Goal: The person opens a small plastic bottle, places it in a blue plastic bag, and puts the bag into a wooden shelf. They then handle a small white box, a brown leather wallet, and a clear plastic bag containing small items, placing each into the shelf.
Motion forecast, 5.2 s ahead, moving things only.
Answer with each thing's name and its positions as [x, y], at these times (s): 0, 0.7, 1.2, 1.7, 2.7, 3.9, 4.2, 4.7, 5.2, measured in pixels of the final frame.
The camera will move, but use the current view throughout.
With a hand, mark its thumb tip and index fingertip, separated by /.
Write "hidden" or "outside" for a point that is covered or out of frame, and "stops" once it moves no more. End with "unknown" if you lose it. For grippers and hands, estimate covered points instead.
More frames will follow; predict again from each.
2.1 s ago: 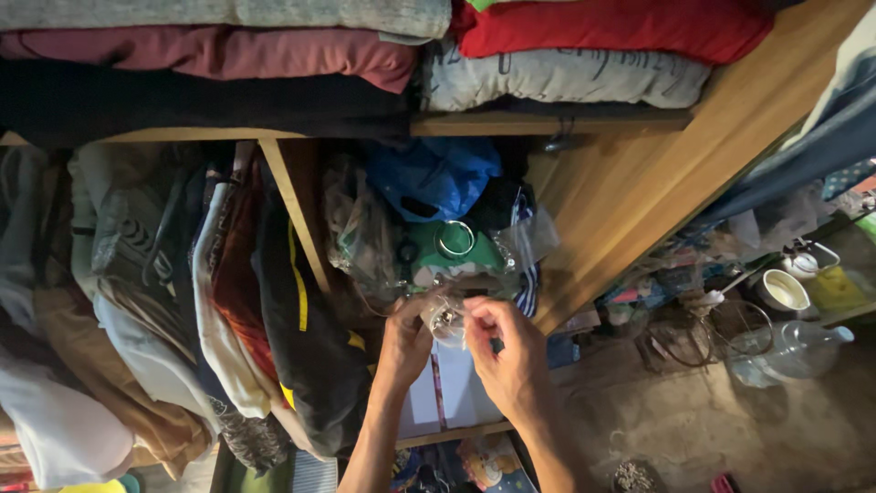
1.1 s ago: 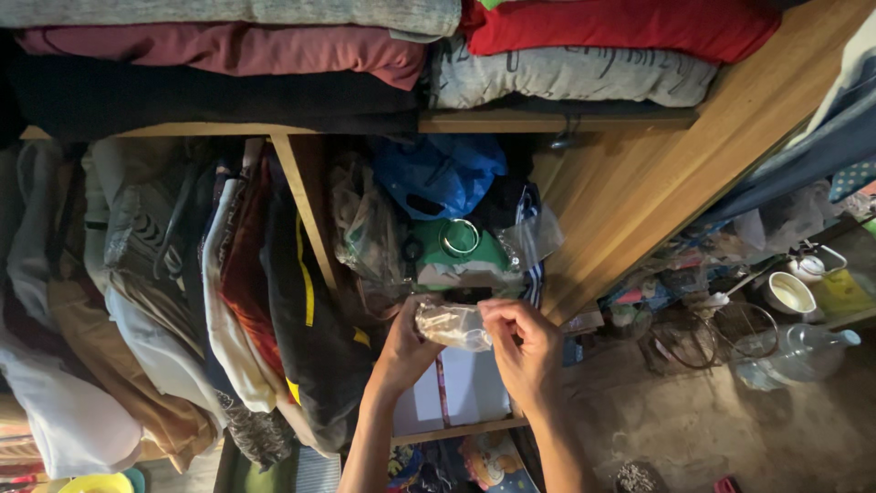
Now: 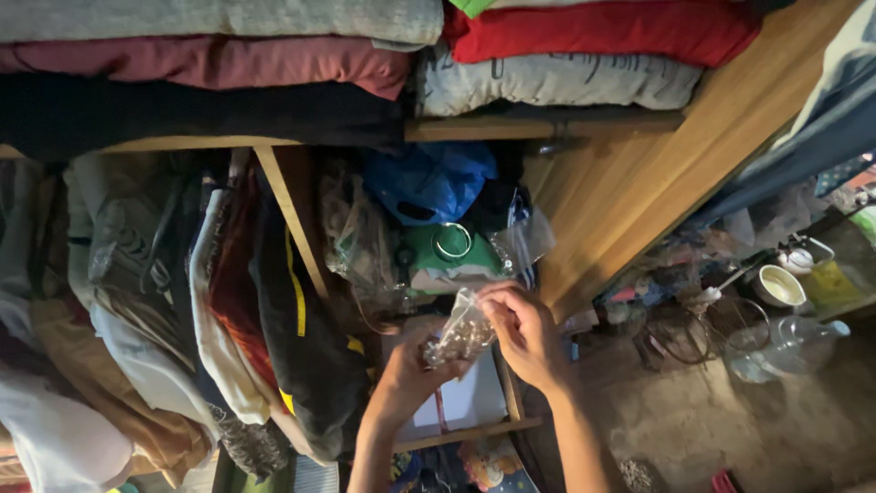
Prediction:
small clear zip bag of metallic beads: [458, 334] [454, 323] [448, 329] [462, 323] [444, 317] [452, 334] [449, 334] [435, 309] [443, 322]
left hand: [463, 365]/[450, 326] [450, 329]/[445, 313] [444, 325]/[437, 313] [467, 349]/[433, 286] [426, 320]/[407, 283] [440, 339]/[442, 313] [434, 335]/[434, 312] [424, 322]/[420, 300] [428, 328]/[428, 306]
right hand: [487, 308]/[480, 306] [484, 341]/[473, 335] [475, 347]/[467, 345] [492, 317]/[492, 326] [487, 326]/[475, 308] [475, 328]/[475, 311] [480, 343]/[477, 332] [469, 322]/[464, 313] [471, 335]/[468, 331]

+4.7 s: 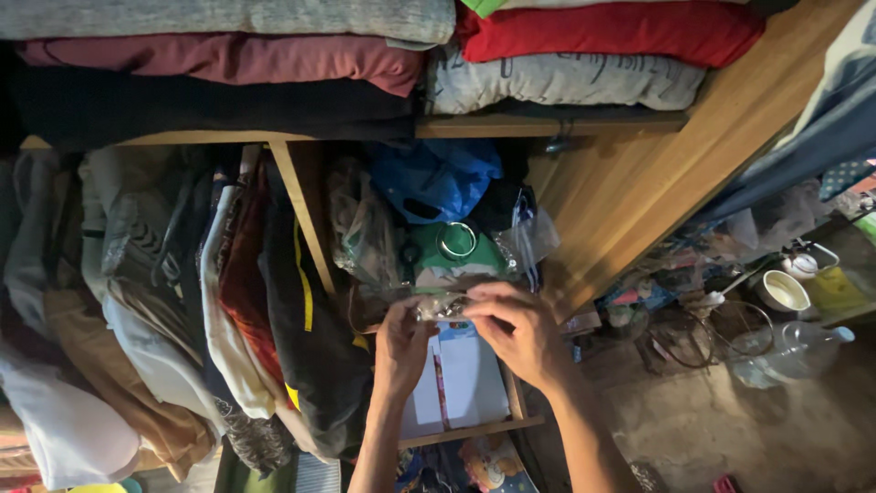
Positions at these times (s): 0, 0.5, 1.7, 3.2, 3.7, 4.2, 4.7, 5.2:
small clear zip bag of metallic beads: [442, 307] [449, 319] [465, 322] [482, 343] [480, 342] [480, 342] [479, 346] [476, 352]
left hand: [431, 320]/[426, 298] [434, 325]/[435, 304] [456, 347]/[456, 339] [476, 330]/[483, 319] [476, 337]/[479, 322] [470, 342]/[471, 321] [474, 345]/[475, 326] [469, 350]/[469, 331]
right hand: [476, 320]/[471, 310] [478, 332]/[475, 328] [498, 312]/[492, 316] [500, 321]/[499, 316] [490, 328]/[487, 326] [493, 331]/[491, 326] [491, 335]/[489, 331] [485, 337]/[484, 334]

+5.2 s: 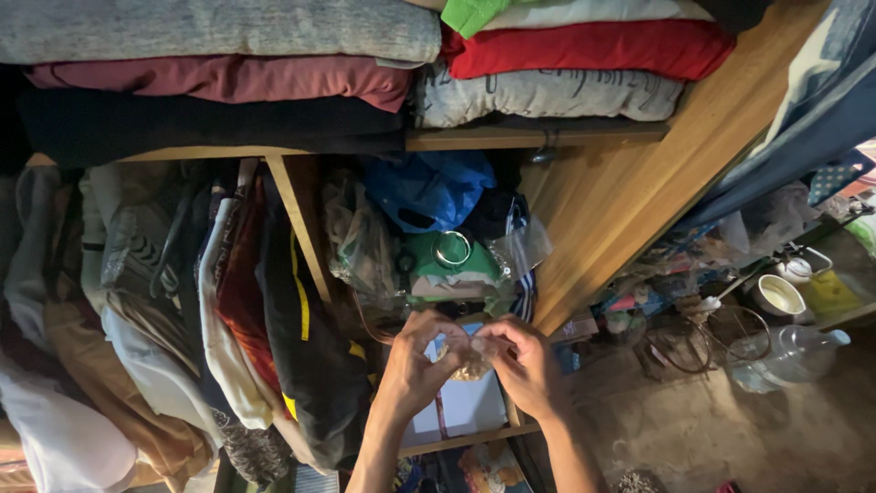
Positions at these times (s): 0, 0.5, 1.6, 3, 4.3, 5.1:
small clear zip bag of metallic beads: [468, 359] [464, 356] [460, 358] [464, 368] [471, 368] [467, 382]
left hand: [460, 357]/[460, 338] [452, 347]/[448, 336] [450, 349]/[447, 339] [458, 357]/[457, 345] [449, 361]/[447, 357] [453, 373]/[452, 371]
right hand: [476, 343]/[476, 341] [475, 338]/[478, 338] [469, 344]/[471, 344] [481, 348]/[483, 344] [483, 354]/[481, 345] [473, 376]/[473, 375]

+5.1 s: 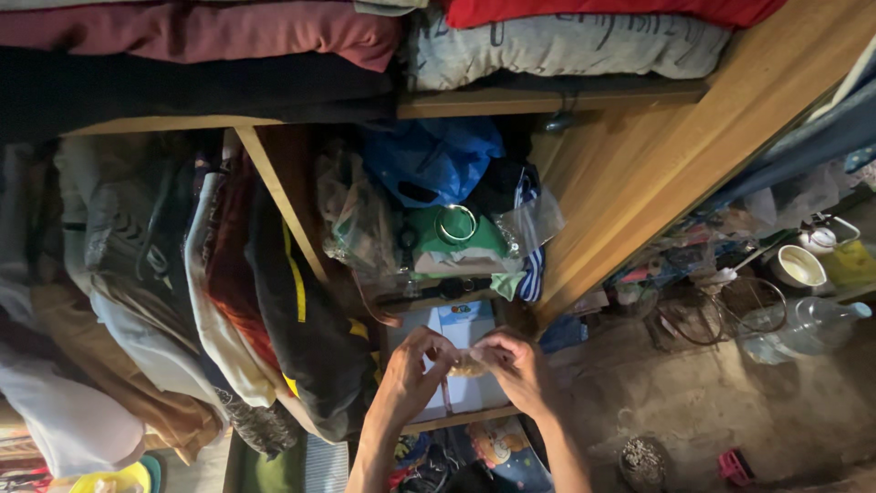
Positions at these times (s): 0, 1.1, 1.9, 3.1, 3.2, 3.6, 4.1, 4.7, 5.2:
small clear zip bag of metallic beads: [467, 363] [474, 359] [475, 349] [470, 350] [468, 350] [468, 348] [472, 346] [474, 352] [483, 348]
left hand: [453, 356]/[451, 353] [463, 359]/[467, 354] [459, 350]/[459, 346] [461, 338]/[458, 340] [458, 340]/[455, 342] [446, 343]/[440, 345] [440, 343]/[434, 345] [462, 342]/[468, 334] [466, 336]/[468, 331]
right hand: [474, 356]/[474, 354] [481, 353]/[479, 348] [483, 334]/[478, 328] [480, 332]/[475, 331] [478, 329]/[473, 328] [484, 326]/[481, 324] [493, 321]/[487, 320] [485, 334]/[483, 327] [500, 334]/[496, 327]

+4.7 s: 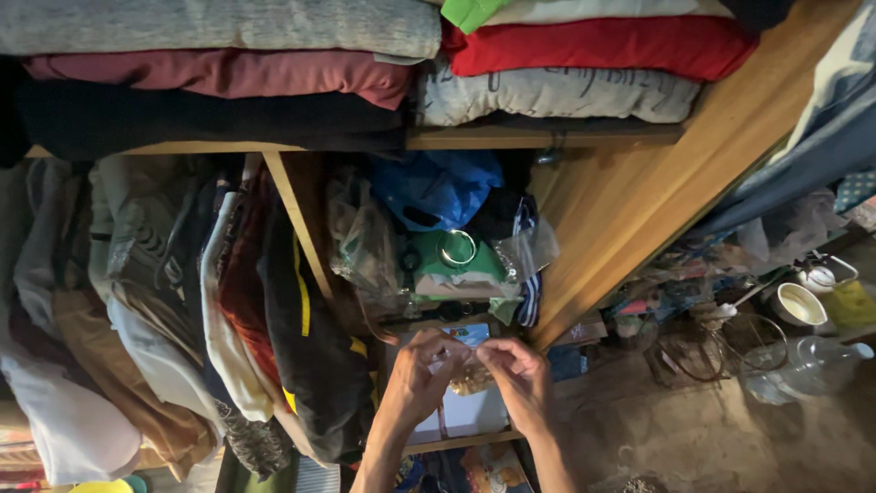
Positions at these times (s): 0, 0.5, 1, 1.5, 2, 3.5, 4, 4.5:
small clear zip bag of metallic beads: [471, 373] [480, 369] [479, 370] [483, 326] [544, 250] [531, 244] stops
flat white rectangular box: [430, 414] [430, 414] [430, 414] [430, 414] [430, 414] [424, 388] [439, 382] [467, 331]
left hand: [459, 361]/[465, 353] [463, 355]/[466, 350] [454, 351]/[450, 354] [470, 309]/[474, 306] [484, 280]/[483, 255] [396, 380]/[397, 372] [400, 375]/[399, 367] [455, 346]/[461, 355]
right hand: [482, 355]/[480, 349] [496, 355]/[493, 349] [494, 352]/[495, 349] [490, 353]/[492, 338] [536, 277]/[533, 275] [428, 387]/[431, 384] [455, 376]/[454, 382] [517, 356]/[503, 353]

